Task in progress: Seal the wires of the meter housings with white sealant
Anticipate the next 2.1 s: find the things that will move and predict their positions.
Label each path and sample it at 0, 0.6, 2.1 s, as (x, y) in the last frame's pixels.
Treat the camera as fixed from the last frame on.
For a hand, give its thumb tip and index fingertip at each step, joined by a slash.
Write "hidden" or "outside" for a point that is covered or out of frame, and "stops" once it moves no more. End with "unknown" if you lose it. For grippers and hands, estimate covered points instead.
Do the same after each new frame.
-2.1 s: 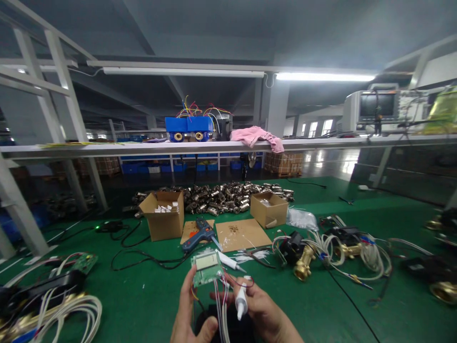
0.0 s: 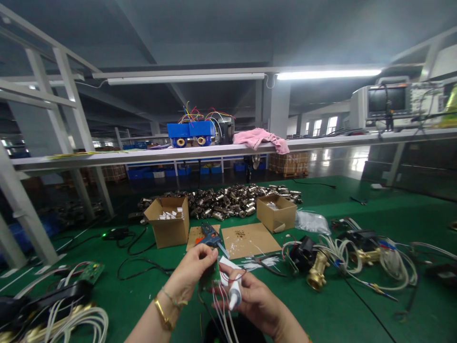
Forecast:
white sealant tube: (235, 290) (243, 285) (258, 273)
green circuit board with LCD: (211, 273) (214, 269) (217, 262)
left hand: (221, 249)/(210, 261) (219, 257)/(211, 258) (205, 273)/(204, 272)
right hand: (234, 291)/(229, 284) (245, 286)/(235, 275) (257, 270)/(254, 273)

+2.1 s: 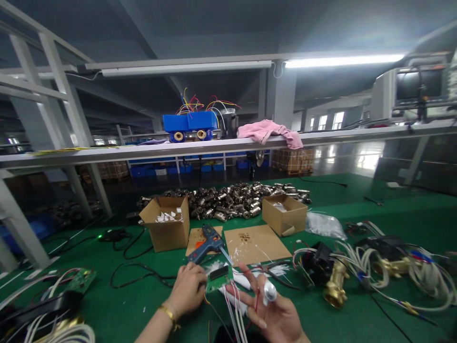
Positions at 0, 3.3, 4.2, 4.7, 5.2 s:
white sealant tube: (269, 292) outside outside outside (279, 332)
black meter housing with brass pipe and cables: (239, 337) hidden hidden hidden outside
green circuit board with LCD: (219, 276) outside outside outside (213, 324)
right hand: (268, 288)/(264, 292) outside outside outside (277, 337)/(270, 335)

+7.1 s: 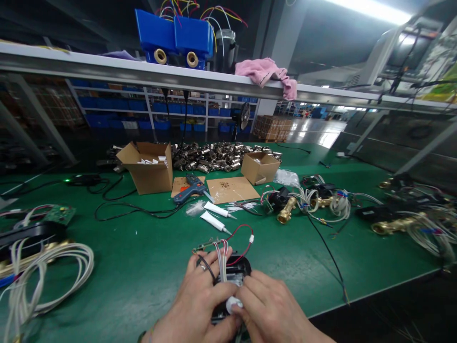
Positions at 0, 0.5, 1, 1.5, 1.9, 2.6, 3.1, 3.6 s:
white sealant tube: (234, 305) (235, 304) (236, 303) (238, 304) (237, 305) (236, 306) (239, 311) (244, 316)
left hand: (234, 308)/(240, 295) (235, 310)/(241, 292) (239, 313)/(242, 294) (239, 316)/(239, 263) (234, 317)/(238, 264) (231, 314)/(239, 263) (229, 313)/(239, 263) (235, 315)/(240, 263)
right hand: (240, 299)/(238, 313) (260, 304)/(242, 304) (248, 297)/(246, 312) (244, 312)/(238, 313) (247, 304)/(242, 320) (250, 307)/(244, 319) (251, 308)/(248, 322) (253, 315)/(252, 324)

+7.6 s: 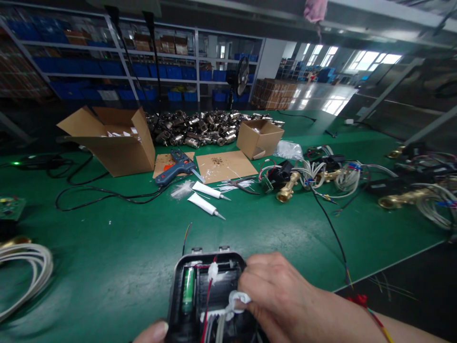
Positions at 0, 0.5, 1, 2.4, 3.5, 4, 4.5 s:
white sealant tube: (237, 301) (242, 304) (240, 315) (268, 293) (248, 308) (267, 262) hidden
black meter housing with brass pipe and cables: hidden hidden hidden (217, 289) (216, 291) (217, 288) (218, 263)
green circuit board with LCD: hidden hidden hidden (143, 293) (142, 295) (137, 293) (152, 252)
right hand: (249, 298)/(249, 312) (260, 304)/(260, 320) (252, 324)/(257, 339) (270, 291)/(273, 313) (269, 318)/(263, 338) (262, 258)/(260, 267) unknown

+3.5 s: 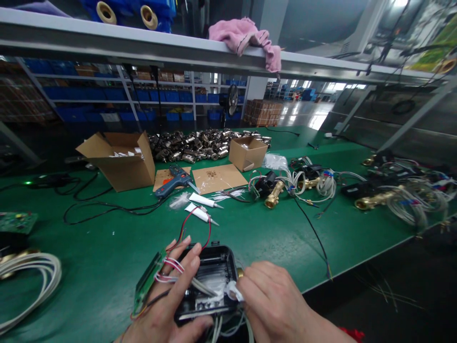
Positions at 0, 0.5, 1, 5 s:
white sealant tube: (234, 291) (250, 251) hidden (215, 179)
black meter housing with brass pipe and cables: (209, 283) (210, 281) (211, 259) (190, 253)
green circuit board with LCD: (147, 283) (142, 283) (155, 249) (152, 244)
left hand: (202, 302)/(198, 257) (204, 308)/(209, 267) (198, 274)/(209, 243) (123, 240)/(121, 230)
right hand: (248, 292)/(245, 311) (245, 249)/(246, 260) unknown

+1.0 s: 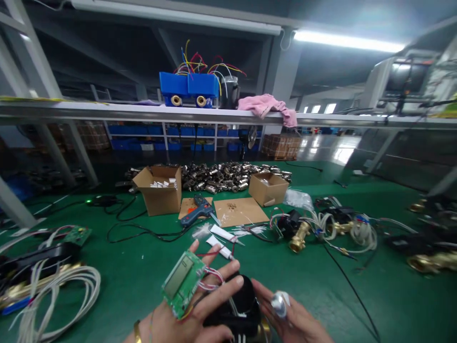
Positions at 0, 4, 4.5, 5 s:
black meter housing with brass pipe and cables: (233, 305) (212, 293) (216, 292) (216, 293)
green circuit board with LCD: (184, 282) (177, 276) (181, 275) (192, 274)
pink cloth: (267, 107) hidden (305, 311) (286, 314)
left hand: (221, 320)/(236, 284) (156, 267)/(154, 256) (219, 307)/(224, 274) (218, 324)/(221, 293)

